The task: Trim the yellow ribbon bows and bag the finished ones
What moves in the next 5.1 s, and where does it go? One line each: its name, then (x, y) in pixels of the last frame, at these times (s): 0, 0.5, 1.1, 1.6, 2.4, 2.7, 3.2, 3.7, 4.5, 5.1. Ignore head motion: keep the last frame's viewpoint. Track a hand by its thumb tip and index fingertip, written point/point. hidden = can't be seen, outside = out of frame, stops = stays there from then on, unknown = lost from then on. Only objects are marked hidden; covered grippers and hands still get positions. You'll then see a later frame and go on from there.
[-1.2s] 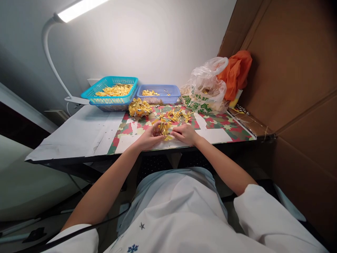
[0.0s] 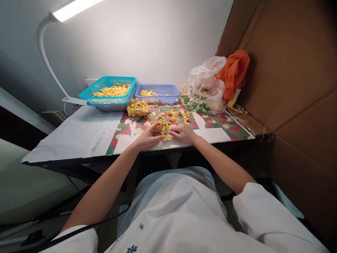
pink-handled thread snips: (171, 131) (173, 132) (173, 138) (171, 137) (171, 135) (172, 135) (170, 134) (170, 133) (174, 126) (170, 131)
left hand: (166, 137)/(165, 126) (166, 136)/(164, 125) (166, 135)/(163, 127) (167, 134)/(161, 135) (168, 138)/(160, 138) (168, 138)/(163, 137) (168, 137)/(160, 136) (168, 137)/(162, 136) (167, 135)/(165, 132) (166, 134)/(163, 133)
right hand: (168, 132)/(174, 137) (171, 134)/(174, 135) (170, 142)/(172, 140) (168, 141)/(163, 134) (169, 138)/(164, 133) (169, 137)/(166, 131) (169, 137)/(167, 130) (169, 136)/(166, 131) (172, 129)/(172, 125) (162, 134)/(159, 132)

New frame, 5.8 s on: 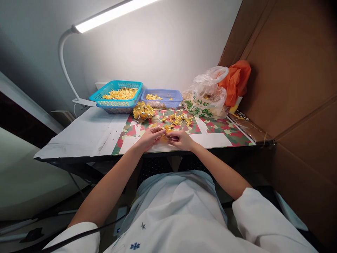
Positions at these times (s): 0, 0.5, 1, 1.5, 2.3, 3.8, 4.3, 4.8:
pink-handled thread snips: (174, 138) (182, 134) (186, 135) (186, 135) hidden (179, 134) stops
bunch of yellow ribbon bows: (164, 132) (159, 129) (159, 130) (151, 124) (165, 131) stops
left hand: (167, 131)/(164, 133) (156, 123)/(154, 125) (155, 124)/(154, 125) (143, 121)/(145, 120) (168, 132)/(167, 121) (170, 136)/(164, 133) stops
right hand: (168, 141)/(165, 137) (180, 136)/(179, 133) (176, 169)/(171, 162) (190, 124)/(192, 123) (172, 127)/(172, 129) (182, 135)/(181, 132) (177, 137)/(179, 134) (178, 136)/(180, 133)

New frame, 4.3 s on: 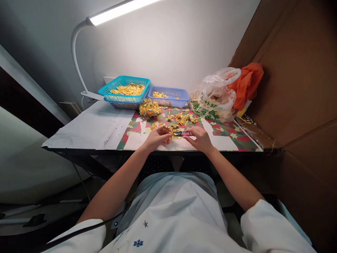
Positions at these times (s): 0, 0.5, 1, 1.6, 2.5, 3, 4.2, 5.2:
pink-handled thread snips: (183, 134) (183, 133) (183, 134) (182, 135) (184, 131) (184, 129) (182, 133) (194, 122)
right hand: (183, 137)/(185, 134) (183, 136)/(186, 133) (182, 137)/(185, 134) (182, 137)/(184, 136) (185, 132)/(187, 135) (188, 129)/(189, 136) (184, 133)/(186, 138) (182, 130)/(190, 129)

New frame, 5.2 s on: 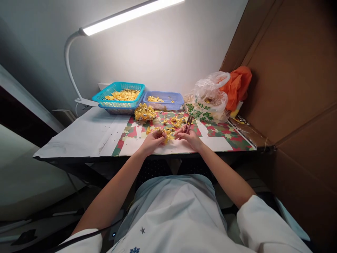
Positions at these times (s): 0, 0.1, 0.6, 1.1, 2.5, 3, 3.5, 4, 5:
pink-handled thread snips: (189, 124) (187, 123) (183, 119) (183, 127) (188, 127) (180, 131) (178, 132) (176, 117) (180, 117)
bunch of yellow ribbon bows: (165, 135) (165, 135) (166, 137) (165, 141) (169, 136) (166, 137) (161, 135) (122, 130) (118, 128)
left hand: (169, 138)/(164, 137) (169, 138)/(165, 137) (168, 134)/(165, 134) (165, 130)/(161, 133) (169, 136)/(168, 133) (171, 135)/(170, 135) (161, 134)/(158, 136) (124, 126)/(118, 127) (173, 128)/(171, 129)
right hand: (177, 133)/(185, 131) (174, 131)/(184, 129) (170, 129)/(181, 127) (167, 136)/(179, 135) (172, 131)/(180, 135) (168, 137)/(176, 138) (172, 136)/(178, 137) (173, 124)/(176, 124) (168, 121)/(179, 123)

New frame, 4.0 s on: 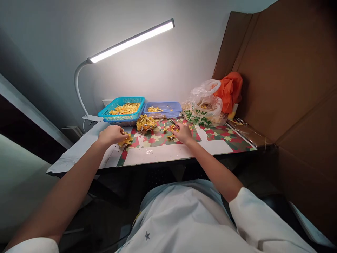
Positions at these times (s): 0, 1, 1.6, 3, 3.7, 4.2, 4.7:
pink-handled thread snips: (175, 124) (178, 124) (183, 134) stops
left hand: (128, 137)/(122, 139) (172, 135)/(171, 136) (173, 136)/(169, 135) (176, 142)/(176, 137) (175, 140)/(174, 133) (175, 142)/(177, 133) (175, 142)/(177, 134)
right hand: (173, 131)/(176, 131) (168, 129)/(178, 130) (180, 136)/(186, 139) (178, 139)/(185, 141) (183, 135)/(190, 140) (180, 137)/(186, 141) (180, 138)/(187, 141)

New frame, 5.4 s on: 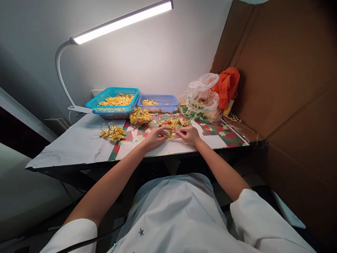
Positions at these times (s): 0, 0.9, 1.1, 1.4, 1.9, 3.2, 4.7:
pink-handled thread snips: (178, 131) (195, 121) (194, 121) (185, 122) (180, 129) (178, 130) (185, 121)
small yellow ribbon bow: (172, 134) (143, 138) stops
small yellow ribbon bow: hidden (187, 127) (181, 126) (171, 129) (166, 130) (170, 130) (167, 129)
left hand: (169, 137)/(172, 131) (167, 133)/(168, 132) (175, 134)/(173, 129) (175, 131)/(173, 129) (168, 128)/(169, 126) (173, 132)/(170, 127) (170, 132)/(170, 130)
right hand: (175, 132)/(184, 137) (188, 121)/(193, 124) (181, 122)/(190, 126) (172, 126)/(182, 128) (178, 127)/(183, 134) (175, 128)/(179, 135) (178, 123)/(186, 125)

